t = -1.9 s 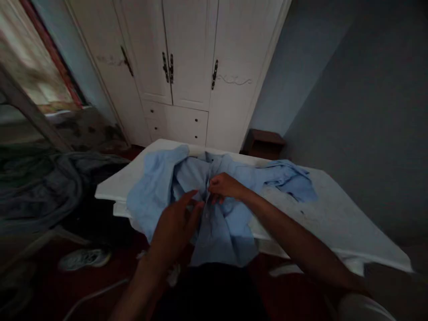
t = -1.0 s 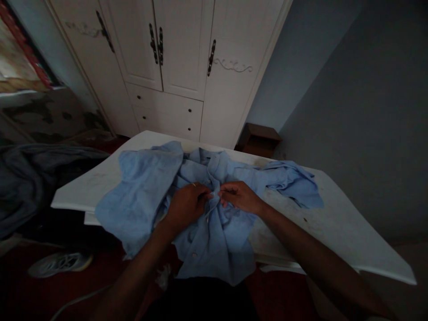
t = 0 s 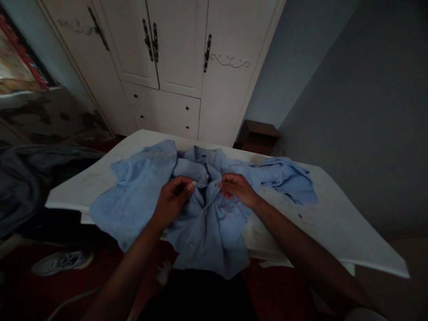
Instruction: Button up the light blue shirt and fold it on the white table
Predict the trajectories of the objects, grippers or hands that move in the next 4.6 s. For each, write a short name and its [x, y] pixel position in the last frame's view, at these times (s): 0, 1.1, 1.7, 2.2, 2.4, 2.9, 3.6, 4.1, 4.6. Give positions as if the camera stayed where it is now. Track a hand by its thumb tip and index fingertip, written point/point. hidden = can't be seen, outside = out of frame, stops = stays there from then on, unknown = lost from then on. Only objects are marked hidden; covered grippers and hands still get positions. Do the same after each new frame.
left hand: [196, 185]/[193, 188] [219, 202]/[216, 202] [210, 200]/[211, 196] [214, 204]/[217, 206] [213, 202]/[217, 205] [182, 196]/[182, 195] [218, 224]/[210, 225] [218, 230]/[220, 232] [217, 233]/[220, 233]
right hand: [217, 187]/[222, 190] [231, 173]/[230, 176] [216, 205]/[224, 208] [217, 206]/[226, 206] [217, 204]/[225, 205] [226, 189]/[230, 192] [224, 186]/[227, 192] [218, 228]/[226, 238] [223, 233]/[234, 240]

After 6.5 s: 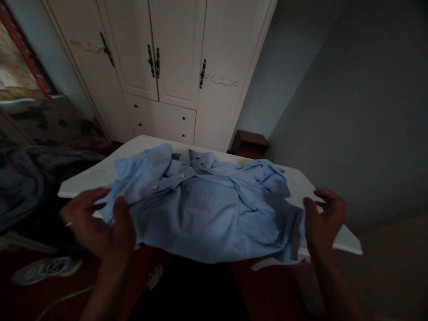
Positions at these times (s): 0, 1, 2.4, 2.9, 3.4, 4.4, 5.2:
light blue shirt: [207, 205] [205, 204] hidden hidden [156, 177] [132, 146] hidden
right hand: [303, 197]/[314, 191] [281, 154]/[279, 153] [276, 159]/[269, 148] [237, 194]/[232, 183] [233, 188]/[230, 186] stops

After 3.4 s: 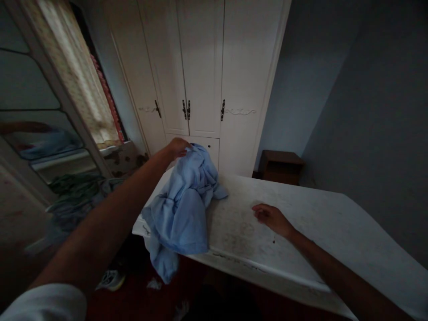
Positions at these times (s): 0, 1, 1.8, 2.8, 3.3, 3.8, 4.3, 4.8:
light blue shirt: [185, 202] [169, 178] hidden [186, 185] [180, 186] [174, 184] stops
left hand: [192, 146]/[191, 144] [144, 150]/[135, 142] unknown
right hand: [255, 214]/[253, 212] [258, 215]/[256, 212] [257, 215]/[255, 212] [257, 215]/[256, 214] [264, 204]/[260, 209] [273, 197]/[267, 202] [268, 191]/[264, 195] [253, 207]/[251, 208]

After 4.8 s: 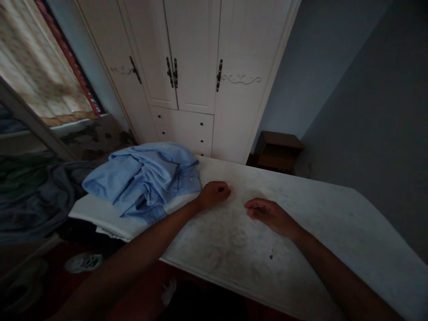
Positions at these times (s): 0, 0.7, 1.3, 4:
light blue shirt: [144, 178] [144, 178] [144, 178] [246, 220]
left hand: [230, 190]/[224, 198] [232, 188]/[227, 196] [220, 173]/[223, 177] unknown
right hand: [248, 211]/[246, 209] [252, 210]/[248, 210] [254, 206]/[252, 210] [307, 182]/[305, 181]

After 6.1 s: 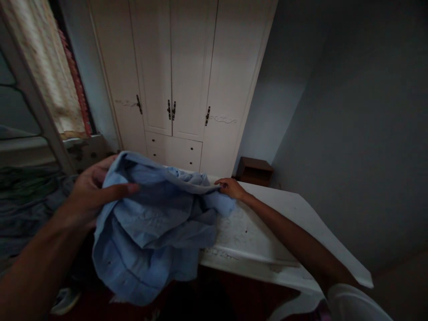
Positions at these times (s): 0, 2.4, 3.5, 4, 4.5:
light blue shirt: [159, 223] [247, 217] [274, 225] [261, 186] [244, 232]
left hand: [144, 189]/[137, 167] [247, 165]/[245, 166] [256, 184]/[252, 179] [188, 94]/[184, 106] [212, 182]/[203, 174]
right hand: [219, 189]/[216, 186] [284, 182]/[272, 185] [382, 201]/[323, 178] [337, 144]/[343, 140] [292, 184]/[298, 184]

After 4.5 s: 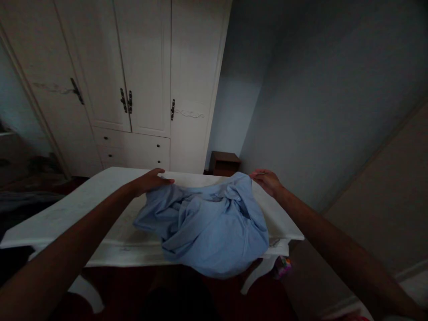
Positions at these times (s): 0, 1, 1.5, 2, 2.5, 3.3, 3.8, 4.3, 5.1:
light blue shirt: [211, 223] [212, 221] [184, 199] [187, 205] [193, 228] [196, 215] [191, 224] [191, 215] [191, 229]
left hand: [176, 180]/[167, 173] [145, 196]/[141, 202] unknown
right hand: [250, 173]/[255, 172] [263, 190]/[263, 195] [297, 158]/[299, 157] [280, 170]/[277, 169] [254, 185]/[246, 182] [231, 168]/[230, 169] [225, 181]/[223, 176] [216, 205]/[208, 195] [191, 212]/[187, 215]

